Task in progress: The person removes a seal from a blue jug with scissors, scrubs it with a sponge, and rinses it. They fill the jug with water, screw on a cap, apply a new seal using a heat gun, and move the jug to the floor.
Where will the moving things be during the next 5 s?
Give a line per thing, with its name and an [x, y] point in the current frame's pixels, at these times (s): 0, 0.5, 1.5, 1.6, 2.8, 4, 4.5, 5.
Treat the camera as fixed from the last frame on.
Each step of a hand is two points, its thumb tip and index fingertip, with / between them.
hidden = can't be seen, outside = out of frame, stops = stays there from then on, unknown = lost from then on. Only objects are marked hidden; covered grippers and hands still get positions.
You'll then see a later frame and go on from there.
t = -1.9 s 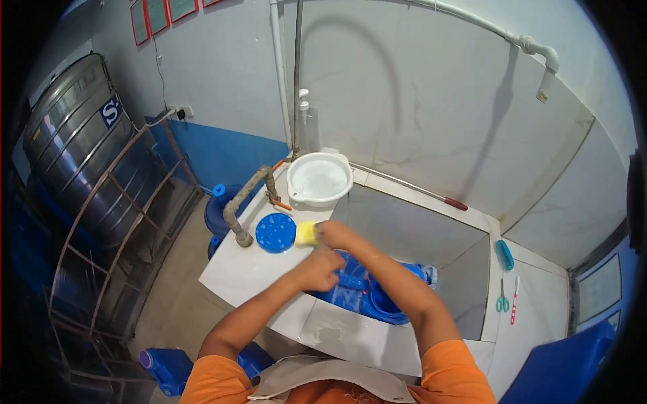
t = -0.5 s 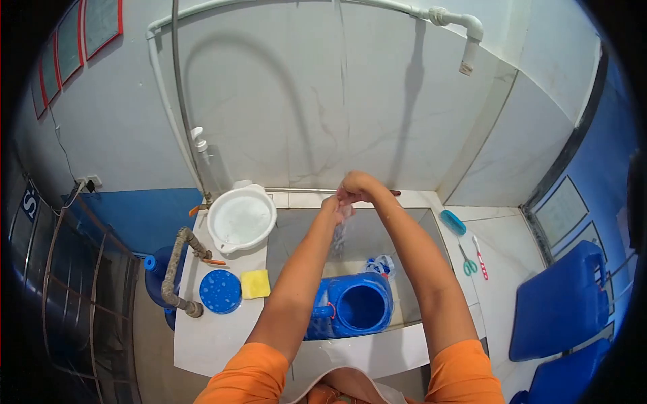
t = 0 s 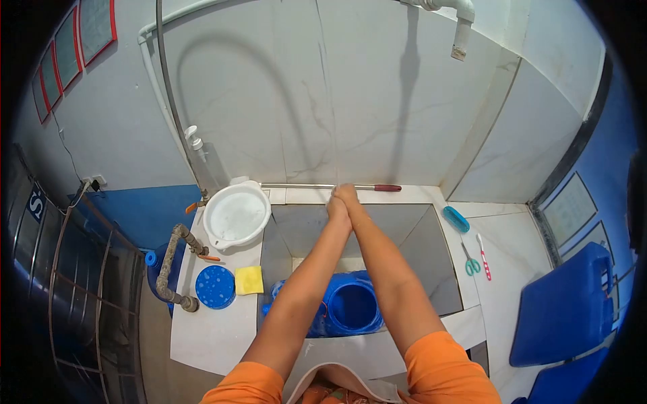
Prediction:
left hand: [337, 187]/[345, 187] [321, 217]/[327, 222] [328, 189]/[335, 184] [329, 185]/[333, 177] [323, 188]/[329, 182] [331, 215]/[353, 216] [330, 196]/[336, 193] [275, 186]/[274, 182]
right hand: [332, 185]/[335, 189] [338, 224]/[337, 226] [332, 183]/[332, 187] [329, 179]/[327, 185] [328, 185]/[327, 191] [321, 192]/[317, 193] [328, 189]/[327, 193] [323, 186]/[324, 192]

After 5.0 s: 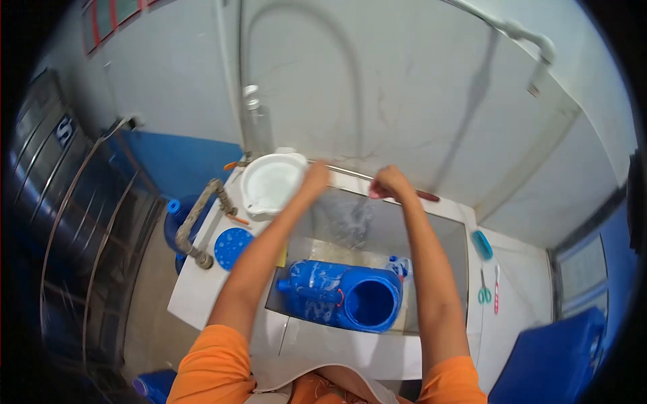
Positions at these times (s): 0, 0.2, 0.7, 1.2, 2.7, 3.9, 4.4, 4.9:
left hand: [324, 165]/[324, 161] [250, 161]/[242, 164] [298, 157]/[286, 161] [468, 355]/[472, 343] unknown
right hand: [373, 178]/[373, 184] [366, 183]/[367, 187] [396, 201]/[396, 205] [463, 378]/[464, 374] unknown

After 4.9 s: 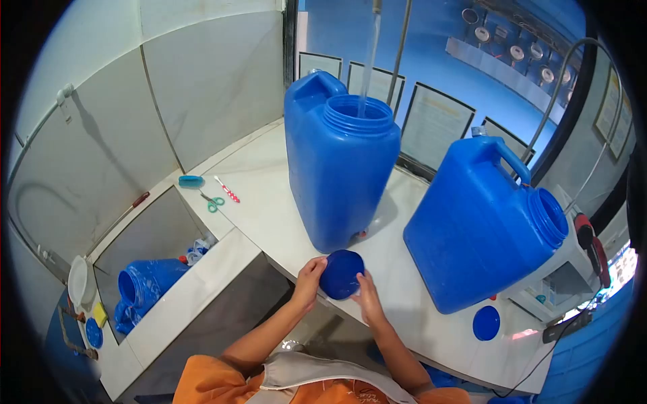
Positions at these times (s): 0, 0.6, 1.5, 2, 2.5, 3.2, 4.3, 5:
dark blue screw cap: [342, 274] [258, 241] [289, 111] [334, 79] [336, 77] hidden [371, 102] [370, 108]
left hand: [324, 260]/[331, 260] [268, 243]/[248, 217] [280, 91]/[281, 96] [335, 63]/[308, 62] [335, 63]/[310, 60] unknown
right hand: [360, 272]/[363, 267] [383, 173]/[381, 173] [368, 171]/[372, 164] [380, 189]/[387, 171] [375, 190]/[385, 175] [376, 180]/[384, 170] [380, 104]/[380, 100] [384, 89]/[374, 100]

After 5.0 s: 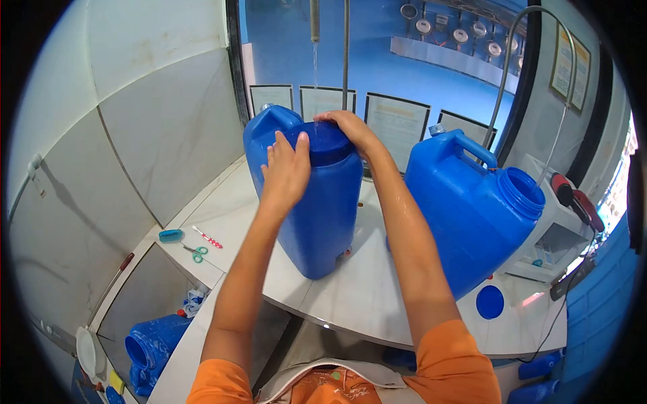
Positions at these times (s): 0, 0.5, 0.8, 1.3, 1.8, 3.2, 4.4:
printed plastic seal band: hidden hidden hidden hidden hidden [525, 242] [372, 315]
left hand: [294, 129]/[276, 131] [299, 135]/[283, 129] [301, 135]/[291, 125] [355, 139]/[323, 117] [352, 142]/[327, 120] [508, 317]/[505, 316] [354, 313]/[357, 308]
right hand: [336, 114]/[328, 126] [324, 118]/[313, 120] [328, 114]/[324, 117] [349, 199]/[355, 195] [352, 209]/[355, 206] [524, 238]/[527, 238] [405, 313]/[407, 295]

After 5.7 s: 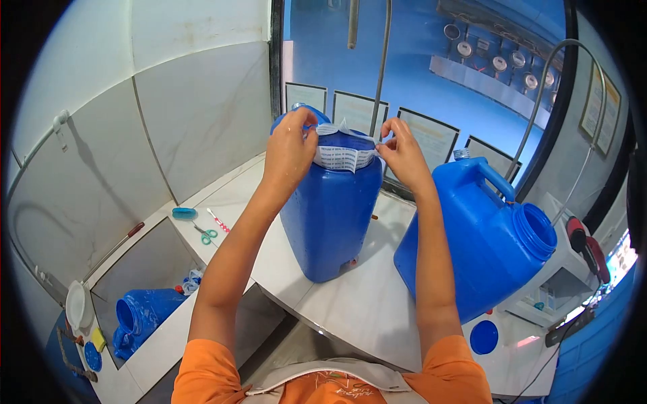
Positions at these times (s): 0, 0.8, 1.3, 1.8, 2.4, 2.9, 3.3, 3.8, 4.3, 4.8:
left hand: [312, 127]/[312, 115] [309, 129]/[314, 121] [310, 128]/[292, 115] [328, 156]/[299, 127] [309, 136]/[298, 125] [290, 115]/[303, 120] [296, 122]/[300, 124] [288, 122]/[306, 124] [296, 130]/[300, 128] [300, 147]/[297, 134]
right hand: [380, 144]/[382, 134] [367, 133]/[341, 121] [387, 136]/[389, 108] [354, 163]/[382, 116] [390, 118]/[387, 111] [385, 99]/[365, 104] [389, 100]/[365, 103] [384, 100]/[363, 106] [397, 113]/[383, 109] [409, 154]/[409, 133]

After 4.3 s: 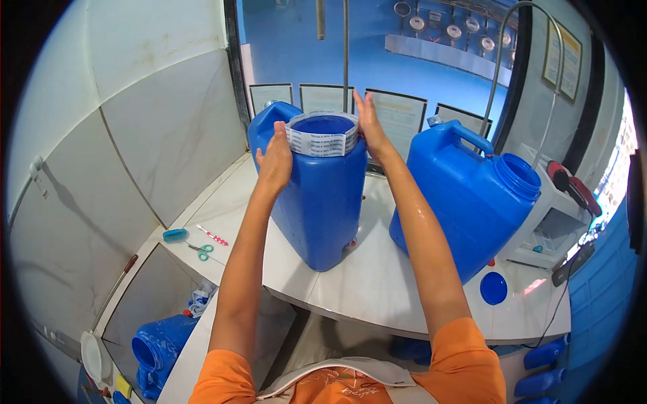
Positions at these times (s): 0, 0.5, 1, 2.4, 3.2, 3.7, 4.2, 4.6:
red and black heat gun: [564, 180] [564, 180] [564, 180] [556, 177] [549, 303] [467, 217] [460, 192] [460, 162]
left hand: [281, 123]/[281, 123] [286, 138]/[278, 129] [494, 273]/[494, 260] [552, 292]/[550, 287] [322, 147]/[276, 123] [318, 149]/[285, 131] stops
right hand: [372, 92]/[356, 91] [392, 125]/[386, 108] [579, 236]/[579, 223] [561, 189]/[560, 182] [535, 343]/[528, 322] [460, 254]/[444, 248] [460, 224]/[447, 225] [466, 187]/[451, 194]

